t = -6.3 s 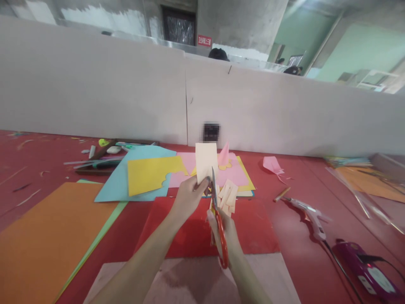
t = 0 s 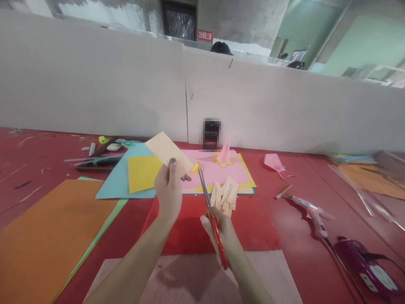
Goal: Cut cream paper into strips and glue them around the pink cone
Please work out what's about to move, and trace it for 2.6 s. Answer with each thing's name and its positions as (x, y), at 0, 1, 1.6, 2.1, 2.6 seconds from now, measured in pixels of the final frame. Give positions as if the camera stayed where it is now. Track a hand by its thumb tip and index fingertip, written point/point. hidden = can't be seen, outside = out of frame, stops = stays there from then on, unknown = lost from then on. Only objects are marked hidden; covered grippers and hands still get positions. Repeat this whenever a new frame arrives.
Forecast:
cream paper sheet: (169, 154) (198, 161) (189, 158) (198, 160) (200, 161)
left hand: (175, 162)/(183, 175) (201, 170)/(201, 183) (193, 167)/(194, 182) (201, 170)/(202, 182) (200, 170)/(202, 182)

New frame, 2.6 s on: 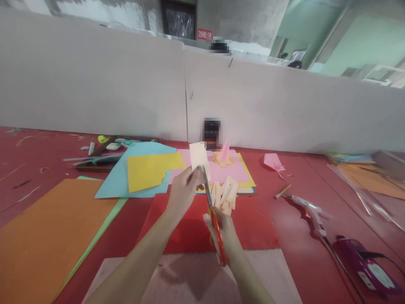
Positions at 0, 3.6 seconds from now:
cream paper sheet: (199, 160) (224, 186)
left hand: (200, 170)/(202, 182) (226, 192)/(221, 204)

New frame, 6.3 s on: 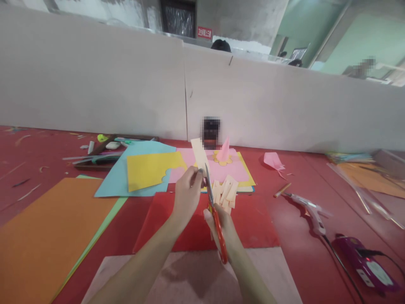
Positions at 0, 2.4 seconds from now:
cream paper sheet: (200, 156) (212, 165)
left hand: (203, 172)/(203, 181) (210, 178)/(209, 187)
right hand: (206, 215)/(210, 220) (211, 207)/(214, 221)

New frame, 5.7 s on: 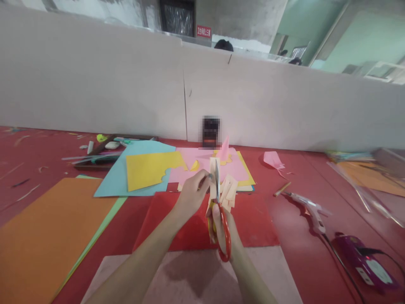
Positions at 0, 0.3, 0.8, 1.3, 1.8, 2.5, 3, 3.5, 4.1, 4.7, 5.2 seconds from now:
scissors with red and yellow handles: (219, 206) (218, 206) (221, 206) (244, 198) (261, 192) (259, 195) stops
left hand: (210, 179)/(209, 187) (211, 177)/(209, 187) (212, 182)/(210, 190) (211, 184)/(206, 193) (215, 192)/(211, 197) (213, 190)/(212, 195) (211, 190)/(214, 190) (212, 192)/(209, 192) (217, 206)/(213, 199) (217, 201)/(212, 196) (218, 206)/(216, 194)

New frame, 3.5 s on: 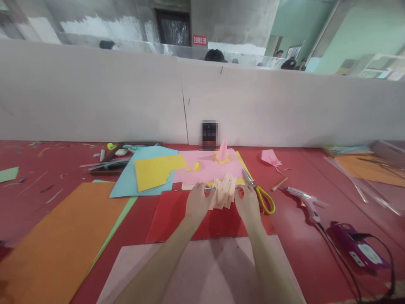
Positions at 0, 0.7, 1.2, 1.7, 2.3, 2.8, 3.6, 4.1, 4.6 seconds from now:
left hand: (212, 189)/(210, 190) (218, 202)/(214, 196) (218, 197)/(213, 193) (218, 202)/(217, 191) (220, 200)/(217, 189) (212, 201)/(214, 195) (220, 201)/(217, 194) (211, 203)/(216, 194) (212, 203)/(216, 195)
right hand: (239, 190)/(236, 188) (232, 192)/(232, 190) (233, 194)/(231, 197) (226, 195)/(222, 196) (228, 195)/(225, 194) (237, 191)/(233, 191) (230, 194)/(225, 193) (224, 197)/(219, 187) (222, 202)/(213, 195)

